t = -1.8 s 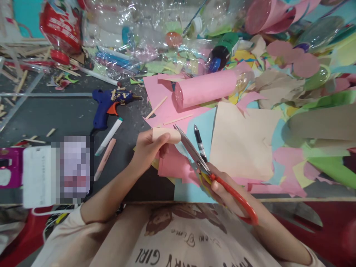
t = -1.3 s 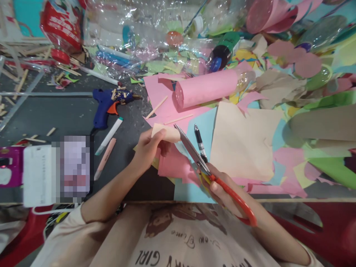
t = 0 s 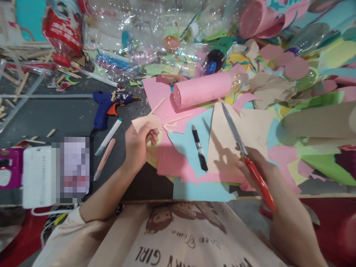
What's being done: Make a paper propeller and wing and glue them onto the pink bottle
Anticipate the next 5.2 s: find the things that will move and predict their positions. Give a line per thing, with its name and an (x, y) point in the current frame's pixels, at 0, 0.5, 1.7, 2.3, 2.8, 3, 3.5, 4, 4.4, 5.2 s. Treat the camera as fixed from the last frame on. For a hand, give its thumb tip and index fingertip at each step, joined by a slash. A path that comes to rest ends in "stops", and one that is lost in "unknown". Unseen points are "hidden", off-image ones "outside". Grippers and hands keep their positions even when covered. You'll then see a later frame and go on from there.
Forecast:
red and yellow scissors: (231, 152) (251, 138) (249, 131) stops
rounded cream paper strip: (147, 122) (129, 113) (147, 120) (147, 120) (148, 120) (148, 119) (148, 118) (152, 120) (171, 123) (170, 121)
folded cream paper strip: hidden hidden hidden hidden (234, 48) (266, 49) (205, 104) (202, 107) (204, 108) (200, 122)
pink paper offcut: (169, 79) (169, 79) (168, 80) (168, 58) (224, 46) stops
left hand: (152, 121)/(153, 128) (131, 109)/(133, 120) (152, 123)/(146, 123) (153, 124)/(146, 122) (152, 122)/(147, 123) (152, 122)/(146, 123) (152, 121)/(146, 121) (157, 123)/(149, 120) (175, 127)/(167, 119) (174, 120)/(161, 124)

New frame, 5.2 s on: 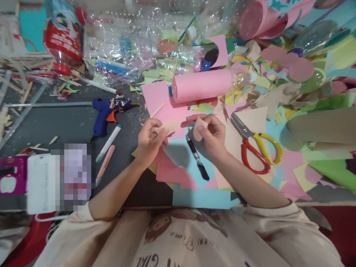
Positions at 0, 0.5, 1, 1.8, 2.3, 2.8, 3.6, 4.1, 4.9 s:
rounded cream paper strip: (169, 128) (171, 136) (168, 147) (172, 155) (162, 129) (165, 133) (168, 138) (169, 135) (169, 133)
folded cream paper strip: (199, 129) (196, 127) (189, 128) (184, 139) (182, 128) (182, 133) (183, 139) (181, 137) (181, 135)
left hand: (172, 127)/(160, 130) (161, 125)/(164, 141) (169, 135)/(174, 133) (175, 143)/(183, 140) (172, 130)/(165, 121) (175, 133)/(162, 131) (180, 138)/(169, 116) (173, 132)/(170, 123) (163, 126)/(174, 135)
right hand: (197, 125)/(202, 133) (193, 122)/(196, 122) (192, 124)/(191, 125) (181, 135)/(182, 127) (187, 126)/(188, 119) (181, 132)/(189, 135) (179, 134)/(186, 140) stops

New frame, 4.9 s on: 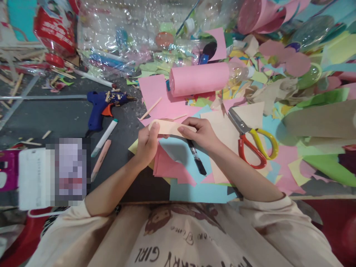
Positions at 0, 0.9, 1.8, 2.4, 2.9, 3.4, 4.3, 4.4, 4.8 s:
rounded cream paper strip: (166, 128) (169, 127) (179, 111) (181, 108) (180, 108) (180, 107) (183, 102) (184, 101) (186, 102)
blue hot glue gun: (104, 103) (122, 99) (138, 112) (146, 119) (155, 120) stops
left hand: (160, 119)/(170, 130) (120, 100)/(114, 87) unknown
right hand: (177, 128)/(183, 134) (179, 125)/(186, 132) (189, 114)/(196, 124) (189, 111)/(197, 123) (188, 112)/(195, 123) (187, 113)/(196, 124) (192, 108)/(198, 122) (194, 107)/(199, 121) (196, 107)/(198, 119)

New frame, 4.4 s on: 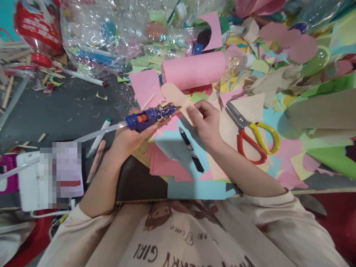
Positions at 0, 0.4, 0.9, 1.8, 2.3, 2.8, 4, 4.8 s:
rounded cream paper strip: (176, 97) (179, 98) (179, 95) (166, 109) (160, 103) (167, 110) (169, 114) (170, 113)
folded cream paper strip: hidden hidden hidden hidden (201, 111) (179, 116) stops
blue hot glue gun: (150, 117) (149, 117) (91, 107) (94, 107) stops
right hand: (187, 104)/(194, 118) (188, 103)/(194, 116) (189, 103)/(194, 115) (178, 113)/(184, 122) (204, 106)/(204, 116) (182, 112)/(185, 121) (180, 115)/(185, 124) (180, 114)/(183, 123)

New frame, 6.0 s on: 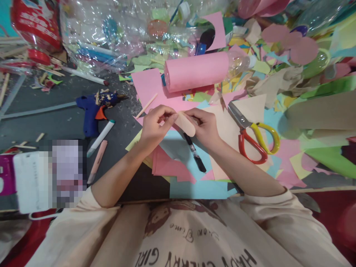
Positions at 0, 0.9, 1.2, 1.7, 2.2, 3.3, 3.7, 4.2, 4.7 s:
rounded cream paper strip: (185, 124) (182, 119) (178, 114) (174, 117) (176, 121) (178, 124) stops
left hand: (176, 115)/(174, 119) (177, 111)/(170, 117) (174, 110)/(167, 115) (170, 109)/(164, 102) (179, 115)/(172, 118) (179, 117)/(175, 121) (181, 118)/(176, 120) (180, 118)/(173, 108) (181, 117)/(174, 114)
right hand: (179, 116)/(177, 120) (190, 109)/(186, 114) (192, 108)/(188, 107) (175, 121)/(182, 127) (177, 120)/(182, 124) (180, 117)/(183, 120) (178, 118)/(183, 121) stops

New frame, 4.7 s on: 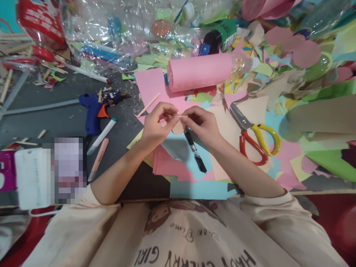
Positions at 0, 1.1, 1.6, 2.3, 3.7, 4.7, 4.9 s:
left hand: (183, 117)/(176, 114) (181, 117)/(178, 122) (179, 117)/(177, 120) (173, 109)/(172, 111) (178, 112)/(178, 117) (172, 108)/(172, 108) (171, 108)/(172, 107)
right hand: (180, 118)/(182, 121) (181, 118)/(183, 121) (185, 114)/(186, 119) (183, 115)/(185, 118) (186, 117)/(187, 126) (174, 135)/(174, 130) (174, 135)/(174, 130)

